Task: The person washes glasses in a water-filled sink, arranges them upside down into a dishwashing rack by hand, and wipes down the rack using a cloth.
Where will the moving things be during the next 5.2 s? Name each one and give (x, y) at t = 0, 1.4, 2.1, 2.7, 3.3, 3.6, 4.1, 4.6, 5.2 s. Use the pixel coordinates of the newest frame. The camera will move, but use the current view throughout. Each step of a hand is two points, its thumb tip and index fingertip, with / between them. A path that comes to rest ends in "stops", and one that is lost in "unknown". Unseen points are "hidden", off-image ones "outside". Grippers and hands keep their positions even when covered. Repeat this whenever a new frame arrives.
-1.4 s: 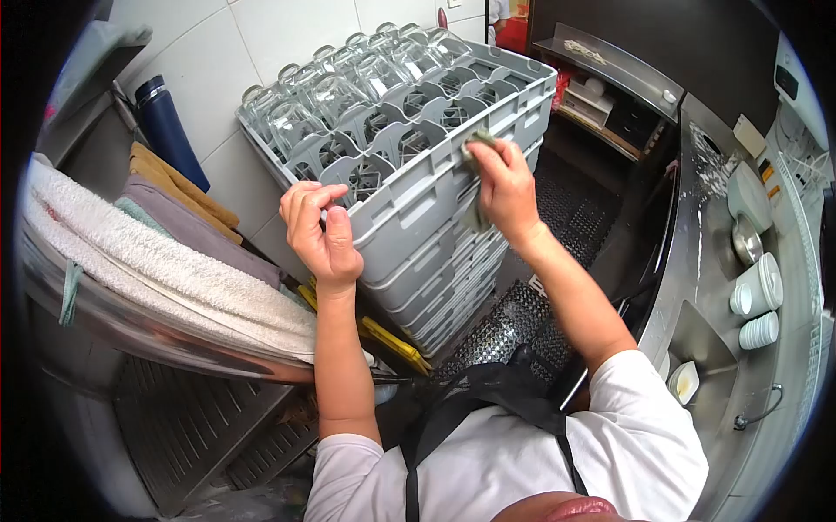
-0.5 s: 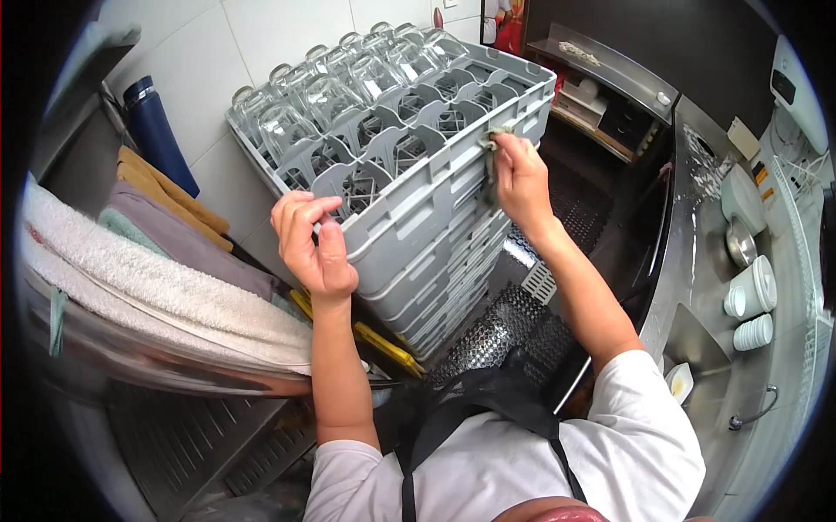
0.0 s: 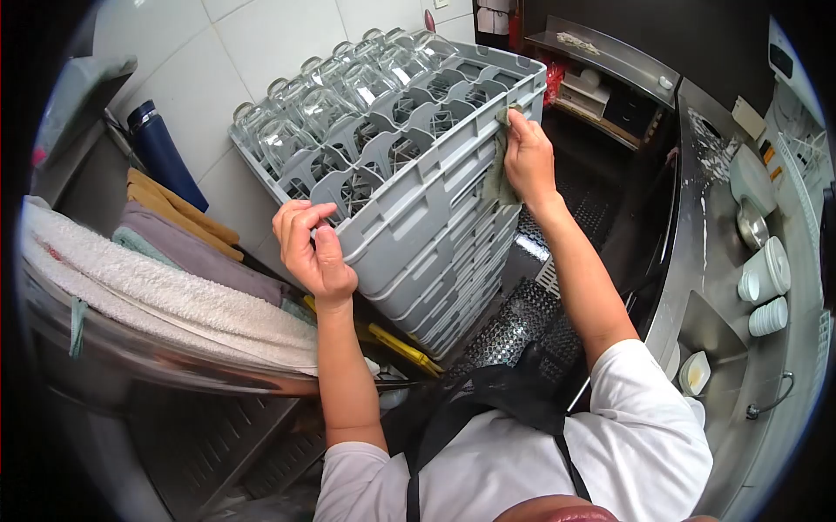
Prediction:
pale green cleaning cloth: (500, 163) (516, 114) (522, 162) (526, 110) (499, 161) (540, 106) (417, 246) (468, 190) (437, 202)
right hand: (510, 133)/(507, 115) (522, 120)/(519, 106) (536, 126)/(527, 111) (520, 108)/(529, 107) (499, 158)/(508, 149) (535, 106)/(543, 103) (417, 276)/(409, 271) (461, 208)/(462, 194) (433, 229)/(425, 214)

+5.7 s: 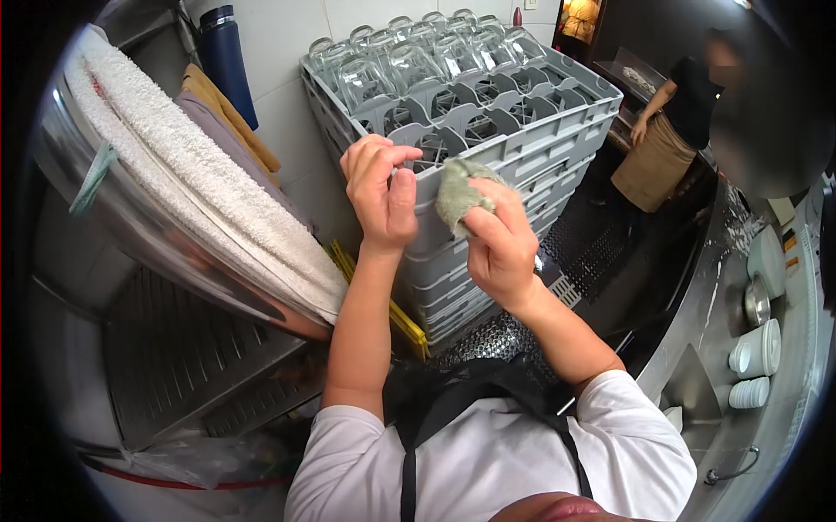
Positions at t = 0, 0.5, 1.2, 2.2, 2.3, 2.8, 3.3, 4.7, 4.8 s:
pale green cleaning cloth: (464, 193) (492, 134) (534, 126) (608, 200) (614, 201) (655, 210) (650, 219) hidden hidden
left hand: (412, 170)/(414, 156) (394, 178)/(392, 134) (377, 187)/(382, 141) (642, 196)/(607, 166) (631, 192)/(607, 178) (625, 215)/(620, 208) (628, 219)/(629, 208) (551, 279)/(546, 275) (554, 276)/(548, 272)
right hand: (470, 216)/(462, 206) (518, 151)/(502, 135) (528, 153)/(523, 135) (610, 193)/(604, 194) (617, 193)/(610, 194) (652, 212)/(653, 205) (648, 219)/(647, 213) (813, 301)/(821, 304) unknown

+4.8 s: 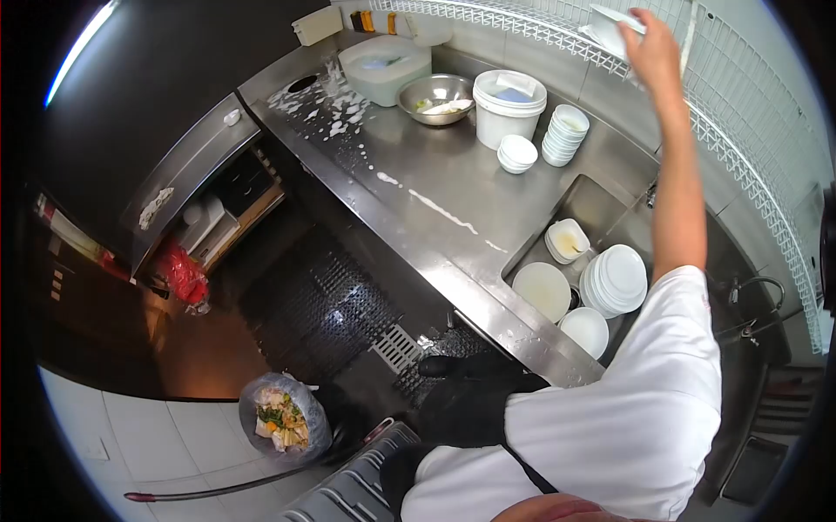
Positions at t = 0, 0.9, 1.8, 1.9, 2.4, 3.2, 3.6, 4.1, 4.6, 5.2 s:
pale green cleaning cloth: hidden hidden (284, 463) (243, 476) (238, 509) (278, 509) (283, 509) (289, 507) (290, 508) (278, 511)
left hand: (403, 429)/(398, 433) (420, 463)/(421, 468) outside outside unknown
right hand: (619, 24)/(630, 11) (578, 22)/(592, 17) (254, 450)/(254, 456) (222, 465)/(221, 473) (241, 509)/(234, 513) (282, 515)/(277, 516) (288, 514)/(281, 515) (292, 511)/(284, 514) (292, 513)/(284, 515) (280, 514)/(275, 518)

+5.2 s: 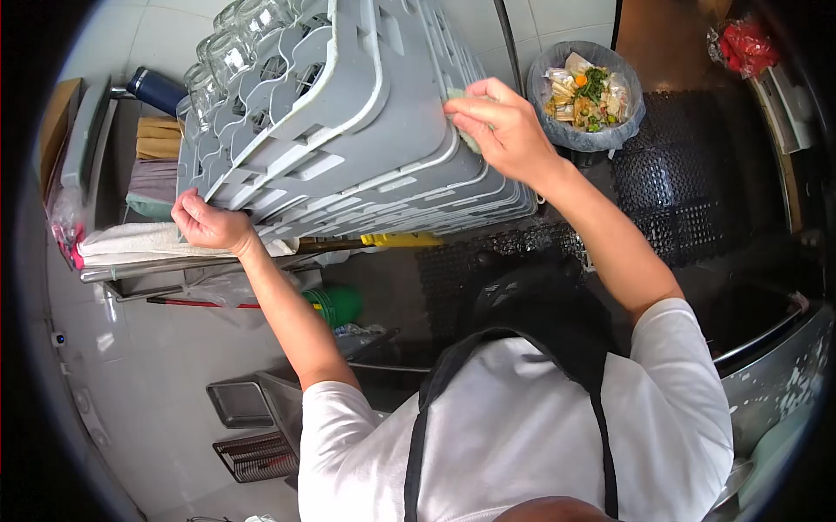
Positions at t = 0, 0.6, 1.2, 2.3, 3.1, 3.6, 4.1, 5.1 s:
pale green cleaning cloth: (461, 115) (462, 105) (459, 105) (468, 107) (455, 64) (450, 58) (480, 133) (464, 153)
right hand: (455, 118)/(447, 105) (457, 97)/(453, 91) (451, 116)/(445, 106) (465, 126)/(451, 110) (451, 74)/(436, 63) (448, 67)/(432, 59) (481, 126)/(467, 116) (450, 157)/(463, 127)

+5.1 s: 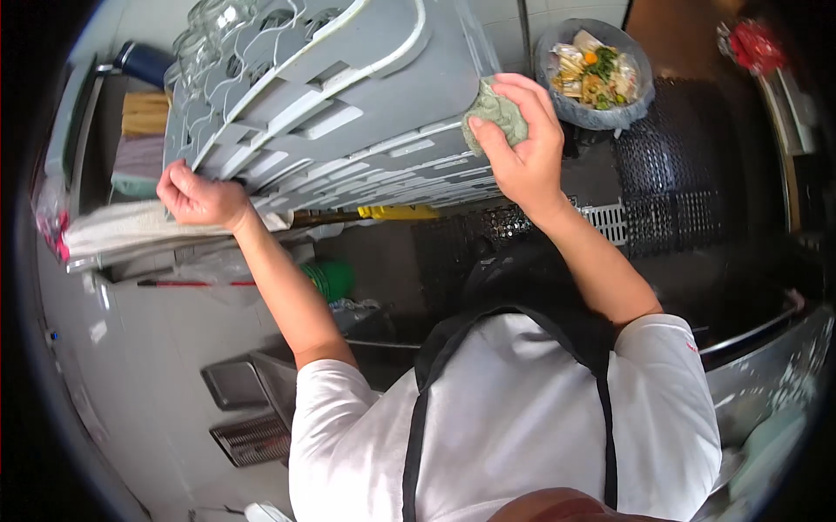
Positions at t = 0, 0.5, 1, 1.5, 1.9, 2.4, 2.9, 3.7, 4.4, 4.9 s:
pale green cleaning cloth: (494, 117) (486, 129) (498, 120) (491, 129) (475, 129) (516, 78) (477, 129) (364, 233) (391, 164) (418, 157)
left hand: (170, 170)/(181, 162) (183, 158)/(188, 159) (199, 153)/(193, 157) (208, 150)/(188, 156) (211, 149)/(187, 158) (194, 164)/(177, 162) (187, 179)/(180, 160) (390, 237)/(355, 198) (409, 146)/(391, 151) (409, 162)/(394, 159)
right hand: (477, 120)/(494, 89) (481, 108)/(491, 90) (492, 97)/(508, 89) (498, 100)/(513, 97) (485, 100)/(501, 94) (497, 72)/(512, 70) (443, 134)/(463, 131) (359, 250)/(375, 213) (222, 81)/(311, 32) (208, 83)/(312, 26)

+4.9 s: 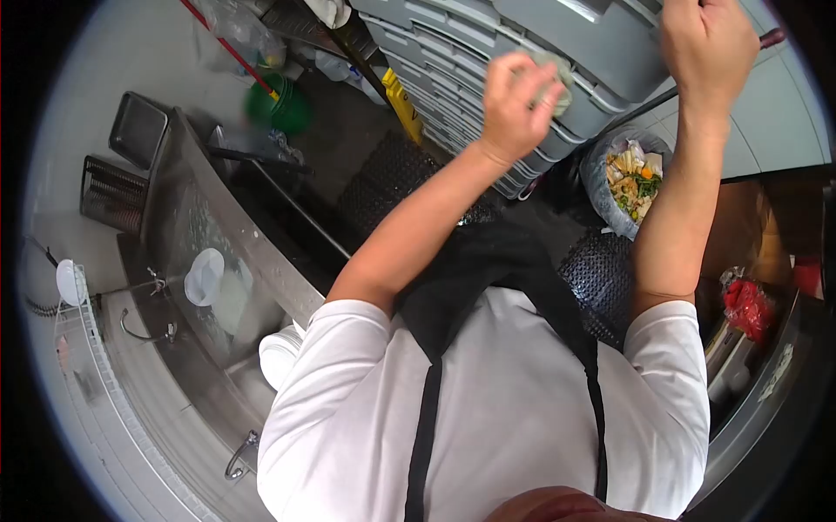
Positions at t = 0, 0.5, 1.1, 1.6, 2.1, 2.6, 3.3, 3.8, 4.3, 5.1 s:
pale green cleaning cloth: (550, 84) (540, 81) (539, 94) (550, 114) (479, 54) (458, 42) (460, 57) (449, 20) (394, 25) (427, 18)
left hand: (536, 79)/(537, 65) (542, 88)/(545, 75) (538, 90)/(545, 78) (545, 95)/(545, 84) (473, 42)/(469, 32) (455, 35)/(456, 24) (454, 35)/(448, 28) (452, 19)/(454, 4) (394, 10)/outside (429, 12)/outside
right hand: outside outside outside outside outside outside outside outside outside outside/(694, 6)

